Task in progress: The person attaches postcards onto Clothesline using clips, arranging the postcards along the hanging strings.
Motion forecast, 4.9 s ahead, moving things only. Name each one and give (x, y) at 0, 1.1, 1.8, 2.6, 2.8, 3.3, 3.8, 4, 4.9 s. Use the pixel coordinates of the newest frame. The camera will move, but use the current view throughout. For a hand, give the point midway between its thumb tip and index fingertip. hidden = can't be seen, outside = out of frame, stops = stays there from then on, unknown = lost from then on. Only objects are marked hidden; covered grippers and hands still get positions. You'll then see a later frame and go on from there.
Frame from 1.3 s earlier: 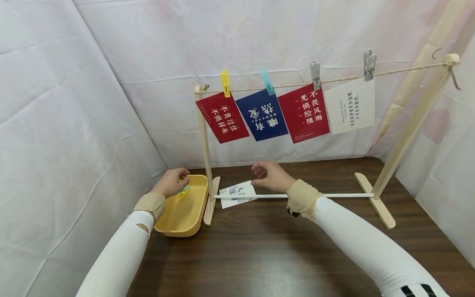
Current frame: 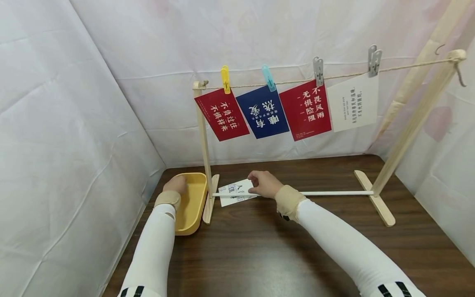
white postcard with large dark calligraphy: (237, 192) (237, 192) (237, 192) (237, 193) (239, 191) (246, 178) (259, 172) (263, 170) (281, 162)
light blue clothespin: hidden hidden (186, 181) (193, 190) (193, 190) (195, 191) (198, 188) (197, 187) (210, 181)
left hand: (182, 189) (184, 181) (184, 182) (189, 192) (190, 192) (192, 192) (194, 189) (193, 188) (208, 184)
right hand: (247, 187) (247, 182) (245, 185) (245, 185) (248, 183) (257, 176) (268, 172) (273, 170) (294, 164)

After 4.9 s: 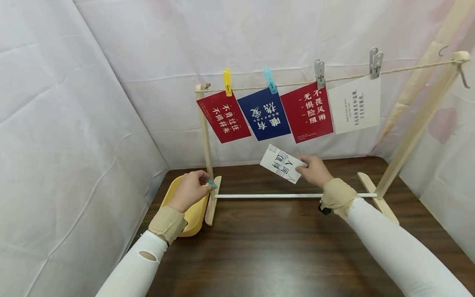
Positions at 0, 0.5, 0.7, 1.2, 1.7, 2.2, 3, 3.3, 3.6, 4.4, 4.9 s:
white postcard with large dark calligraphy: (283, 164) (296, 163) (304, 164) (316, 164) (336, 162) (354, 159) (388, 156) (402, 153) (412, 150) (417, 133) (417, 123)
light blue clothespin: (212, 183) (223, 182) (228, 180) (242, 174) (251, 169) (261, 160) (283, 144) (290, 142) (295, 137) (317, 115) (331, 106)
left hand: (210, 185) (220, 183) (226, 180) (242, 176) (252, 170) (260, 160) (283, 143) (291, 138) (297, 132) (321, 114) (334, 105)
right hand: (296, 167) (310, 167) (317, 168) (332, 170) (352, 170) (369, 170) (406, 171) (419, 169) (428, 165) (433, 149) (431, 139)

